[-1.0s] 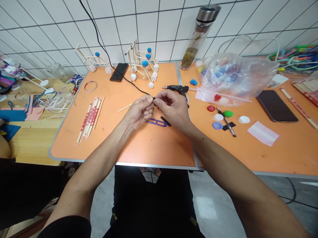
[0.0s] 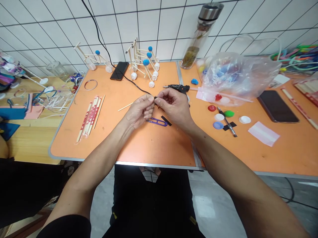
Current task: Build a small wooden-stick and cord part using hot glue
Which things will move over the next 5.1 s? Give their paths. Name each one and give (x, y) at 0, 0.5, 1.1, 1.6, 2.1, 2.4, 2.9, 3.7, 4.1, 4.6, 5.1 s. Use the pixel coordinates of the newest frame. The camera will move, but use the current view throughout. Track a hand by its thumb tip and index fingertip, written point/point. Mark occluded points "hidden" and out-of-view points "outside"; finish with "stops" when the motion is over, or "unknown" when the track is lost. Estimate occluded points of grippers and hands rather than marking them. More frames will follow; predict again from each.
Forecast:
left hand: (160, 95)/(149, 102) (160, 96)/(149, 103) (161, 96)/(151, 102) (165, 99)/(153, 99) (163, 96)/(152, 101) (164, 95)/(153, 101) (162, 96)/(153, 102) (162, 97)/(155, 103) (163, 97)/(157, 101) (161, 94)/(153, 101) (161, 96)/(154, 102)
right hand: (151, 98)/(158, 101) (153, 100)/(158, 100) (151, 99)/(155, 100) (155, 95)/(160, 96) stops

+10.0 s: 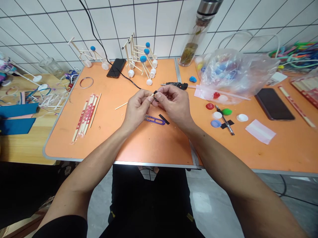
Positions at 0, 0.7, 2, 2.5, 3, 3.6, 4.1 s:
black flat cord piece: (155, 92) (150, 88) (146, 92) (147, 93) stops
left hand: (159, 93)/(152, 100) (157, 91)/(151, 97) (153, 94)/(149, 85) (152, 96)/(150, 94) stops
right hand: (154, 91)/(157, 96) (154, 91)/(156, 95) (147, 99)/(153, 103) (148, 101)/(154, 103) (148, 100)/(154, 102) (150, 98)/(155, 101) (150, 97)/(156, 101)

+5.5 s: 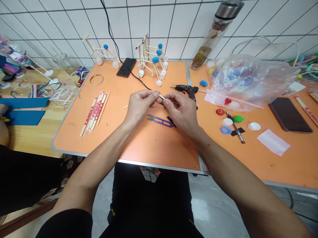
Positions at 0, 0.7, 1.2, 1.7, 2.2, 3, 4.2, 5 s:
left hand: (163, 90)/(161, 96) (166, 94)/(163, 95) (165, 94)/(163, 95) (165, 96)/(163, 95) (166, 95)/(163, 95) (165, 92)/(162, 97) (167, 99)/(163, 97) (165, 95)/(162, 98)

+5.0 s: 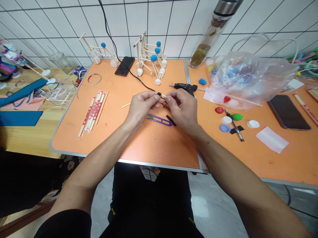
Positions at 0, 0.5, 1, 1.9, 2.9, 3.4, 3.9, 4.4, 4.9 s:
left hand: (163, 94)/(160, 96) (165, 94)/(161, 96) (165, 95)/(161, 96) (162, 82)/(159, 96) (162, 90)/(158, 101) (163, 94)/(157, 101) (163, 85)/(158, 99) (161, 90)/(159, 101) (163, 95)/(160, 102)
right hand: (165, 95)/(166, 101) (166, 95)/(167, 101) (165, 95)/(166, 101) (164, 95)/(167, 101) (165, 99)/(165, 103) (163, 101)/(162, 102) (165, 98)/(164, 103) stops

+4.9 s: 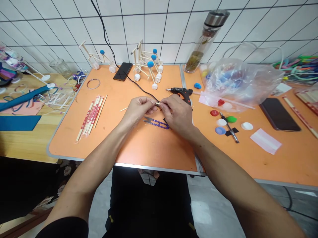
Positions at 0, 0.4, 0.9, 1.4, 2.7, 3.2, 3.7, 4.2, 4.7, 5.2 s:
short wooden stick: (158, 103) (157, 104) (158, 104) (158, 104) (165, 107) (165, 108) (165, 109) (163, 108) (158, 103) (157, 103)
left hand: (159, 100)/(157, 106) (161, 100)/(156, 107) (162, 101)/(157, 106) (158, 99)/(158, 108) (155, 101)/(157, 98) (162, 104)/(159, 99) (161, 104)/(160, 99) (162, 103)/(159, 100) (161, 101)/(156, 103) (159, 98)/(154, 102)
right hand: (162, 104)/(160, 107) (161, 104)/(159, 107) (159, 104)/(155, 105) (161, 105)/(156, 106) (159, 104)/(162, 103) (159, 102)/(162, 102) (158, 103)/(162, 102) (157, 103)/(160, 104) (154, 104)/(159, 106) (157, 105)/(158, 106)

